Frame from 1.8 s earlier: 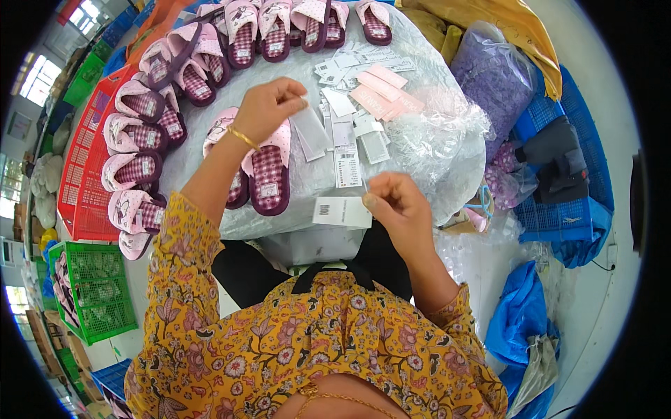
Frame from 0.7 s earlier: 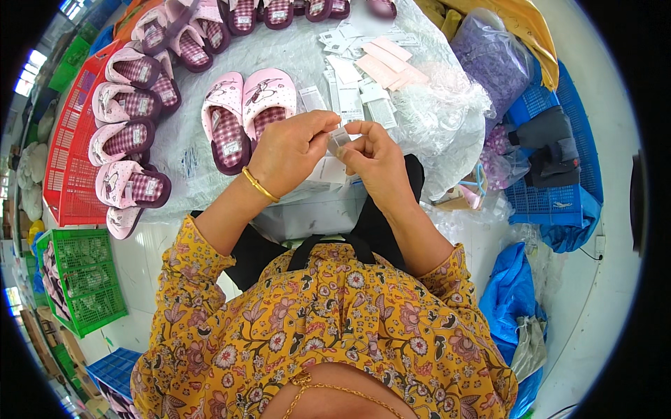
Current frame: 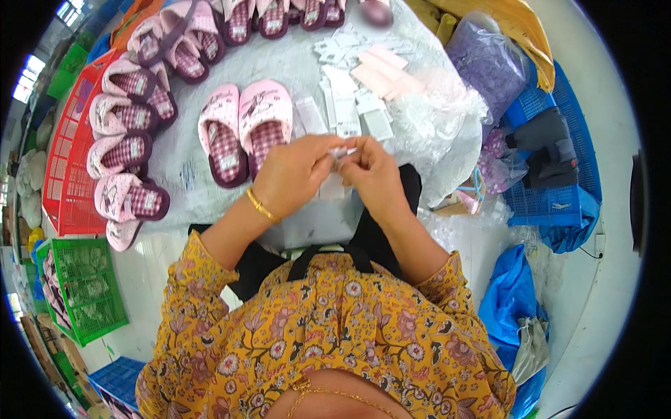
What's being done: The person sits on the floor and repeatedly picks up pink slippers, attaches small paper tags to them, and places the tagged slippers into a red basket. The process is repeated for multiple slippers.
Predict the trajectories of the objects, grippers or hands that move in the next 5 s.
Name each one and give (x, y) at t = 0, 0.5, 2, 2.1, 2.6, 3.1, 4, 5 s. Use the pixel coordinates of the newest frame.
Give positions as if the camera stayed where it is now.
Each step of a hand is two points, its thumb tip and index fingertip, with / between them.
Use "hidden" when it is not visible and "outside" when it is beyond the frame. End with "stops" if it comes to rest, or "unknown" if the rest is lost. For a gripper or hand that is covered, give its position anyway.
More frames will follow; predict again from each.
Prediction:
bunch of paper tags on a string: (334, 184) (327, 192) (366, 188) (363, 196) (364, 197) (363, 197) (361, 199) (360, 202)
left hand: (325, 158)/(334, 142) (328, 178)/(328, 174) (339, 57)/(312, 42) (339, 57)/(313, 43) (342, 56)/(315, 46) (337, 81)/(339, 64) (333, 65)/(348, 59) (294, 95)/(298, 84)
right hand: (340, 163)/(341, 149) (344, 188)/(352, 174) (386, 197)/(383, 197) (387, 195)/(384, 195) (389, 193)/(386, 194) (390, 194)/(388, 193) (391, 191)/(389, 191) (390, 187)/(388, 186)

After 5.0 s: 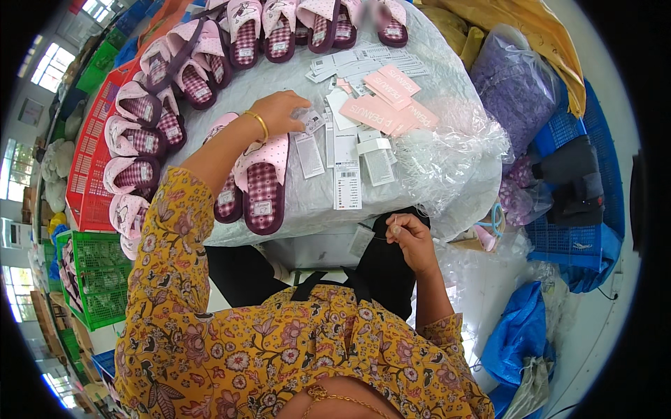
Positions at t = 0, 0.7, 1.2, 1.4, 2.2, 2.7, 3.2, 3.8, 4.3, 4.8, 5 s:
bunch of paper tags on a string: (361, 241) (361, 242) (356, 264) (349, 259) (330, 241) (341, 253) (332, 256) (325, 241) (310, 270) (280, 267) (278, 264)
small white printed label: (311, 122) (314, 114) (318, 120) (334, 156) (333, 209) (347, 228) hidden hidden hidden hidden hidden
left hand: (300, 124)/(305, 112) (303, 111)/(298, 112) (301, 119)/(305, 120) (315, 163)/(317, 159) (319, 207)/(321, 207) (321, 213)/(320, 211) (331, 230)/(328, 224) (276, 179)/(277, 171) (332, 278)/(337, 223) (311, 277)/(314, 240) (306, 269)/(309, 238)
right hand: (394, 228)/(392, 226) (391, 228)/(390, 225) (361, 222)/(363, 212) (344, 199)/(353, 174) (340, 213)/(342, 201) (348, 234)/(349, 210) (347, 230)/(348, 229) (350, 209)/(348, 209) (308, 205)/(297, 204) (315, 186)/(301, 184) (320, 182)/(307, 180)

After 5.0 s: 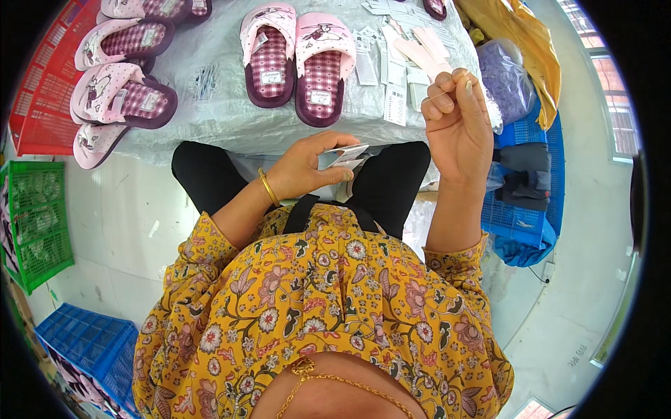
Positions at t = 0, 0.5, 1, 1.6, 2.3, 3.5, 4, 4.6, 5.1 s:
pair of pink plaid slippers: (297, 63) (297, 63) (300, 60) (310, 73) (308, 74) (309, 73) stops
bunch of paper tags on a string: (344, 158) (347, 143) (332, 141) (341, 149) (321, 145) (322, 145) (301, 141) (287, 143) (286, 144)
left hand: (349, 175)/(357, 142) (296, 117)/(320, 91) (290, 58)/(314, 61) (310, 74)/(317, 66) (313, 63)/(315, 66) (317, 56)/(322, 48) (297, 84)/(303, 75) (300, 88)/(307, 76) (301, 82)/(307, 75)
right hand: (470, 84)/(458, 79) (438, 102)/(433, 103) (418, 113)/(411, 115) (357, 78)/(353, 79) (330, 88)/(340, 80) (334, 72)/(343, 65) (333, 85)/(334, 83) (321, 91)/(325, 80) (317, 86)/(318, 76)

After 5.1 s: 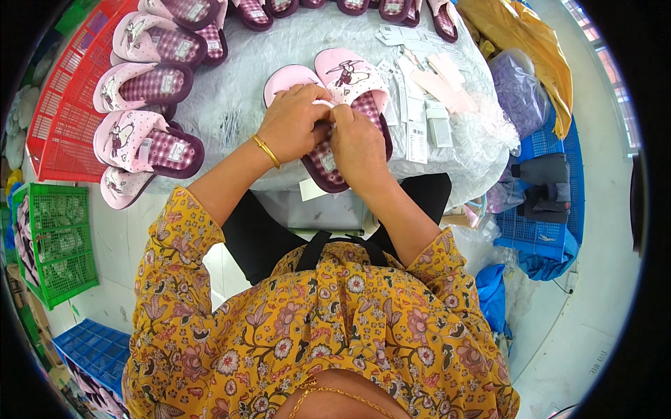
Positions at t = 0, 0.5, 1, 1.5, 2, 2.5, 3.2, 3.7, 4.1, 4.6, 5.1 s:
bunch of paper tags on a string: (312, 190) (324, 191) (322, 190) (350, 209) (354, 133) (354, 132) (346, 140) (350, 143) (357, 132) (389, 131) (391, 147)
left hand: (323, 127)/(328, 119) (319, 118)/(326, 112) (321, 105)/(328, 96) (327, 109)/(325, 103) (342, 87)/(340, 82) (344, 96)/(344, 95) (346, 113)/(340, 114) (342, 105)/(338, 103) (324, 90)/(325, 91) (334, 99)/(332, 99) (352, 133)/(350, 130)
right hand: (339, 130)/(340, 121) (357, 159)/(367, 152) (341, 196)/(360, 164) (365, 197)/(368, 188) (379, 129)/(388, 101) (375, 137)/(373, 118) (366, 131)/(366, 128) (364, 132)/(364, 128) (361, 142)/(358, 122) (373, 129)/(373, 118) (405, 136)/(407, 121)

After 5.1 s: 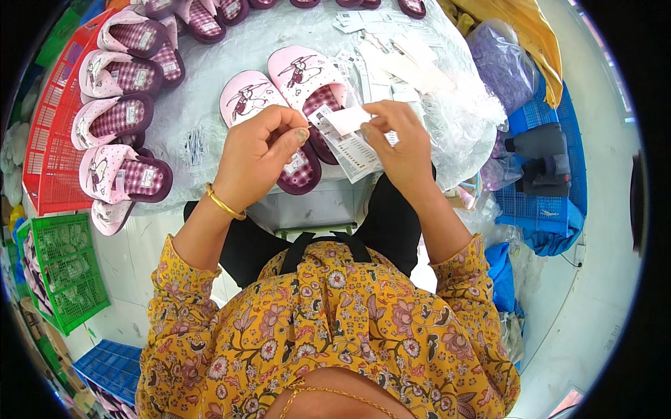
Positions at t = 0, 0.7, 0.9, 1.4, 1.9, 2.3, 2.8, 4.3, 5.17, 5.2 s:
pair of pink plaid slippers: (290, 110) (290, 110) (290, 110) (290, 110) (290, 110) (290, 110) (290, 110) (289, 113) (306, 108) (306, 93)
bunch of paper tags on a string: (349, 141) (344, 157) (345, 158) (343, 152) (344, 155) (346, 155) (349, 162) (349, 145) (317, 83) (316, 65)
left hand: (302, 135)/(301, 131) (298, 147)/(295, 146) (299, 146)/(296, 145) (313, 138)/(309, 135) (321, 133)/(318, 131) (325, 136)/(322, 134) (330, 141)/(326, 134) (264, 127)/(250, 116) (216, 122)/(217, 120) (216, 122)/(217, 120)
right hand: (367, 127)/(367, 111) (334, 140)/(331, 131) (331, 139)/(332, 133) (336, 135)/(338, 131) (338, 134)/(332, 126) (336, 137)/(332, 128) (332, 139)/(334, 134) (348, 135)/(355, 133) (321, 87)/(323, 70) (324, 75)/(327, 58)

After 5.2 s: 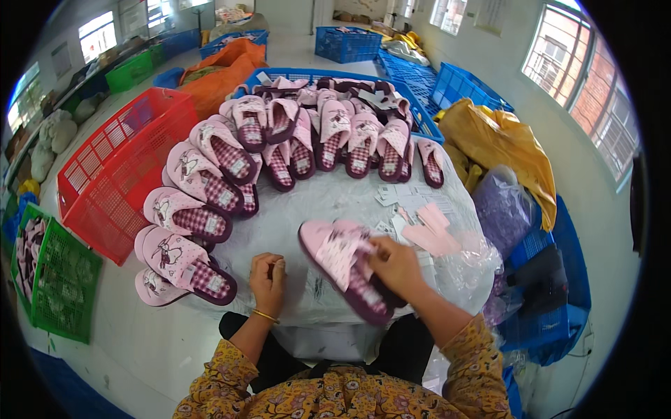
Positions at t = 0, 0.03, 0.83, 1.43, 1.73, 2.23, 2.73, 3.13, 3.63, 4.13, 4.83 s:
pair of pink plaid slippers: (264, 118) (264, 118) (262, 117) (309, 187) (322, 258) (331, 260) stops
bunch of paper tags on a string: (362, 249) (363, 236) hidden hidden hidden hidden hidden hidden hidden hidden hidden
pink paper tag: hidden hidden hidden hidden (418, 237) (411, 235) (406, 228) (420, 234) (446, 241) (453, 256) (466, 285)
thin white tag string: hidden hidden hidden hidden hidden hidden hidden hidden hidden (449, 307) (439, 321)
left hand: (279, 261)/(279, 259) (279, 261)/(279, 259) (290, 270)/(286, 265) (280, 268)/(274, 259) (265, 259)/(260, 249) (265, 257)/(258, 247) (257, 254)/(251, 245) (319, 226)/(312, 210) (427, 219)/(424, 216) (437, 234)/(434, 237) (456, 265)/(450, 270)
right hand: (364, 253)/(366, 240) (368, 244)/(370, 231) (261, 123)/(273, 97) (322, 182)/(323, 166) (323, 263)/(330, 240) (405, 240)/(412, 223) (397, 236)/(402, 221) (407, 212)/(411, 210) (436, 214)/(437, 213) (449, 313)/(457, 306) (436, 333)/(440, 329)

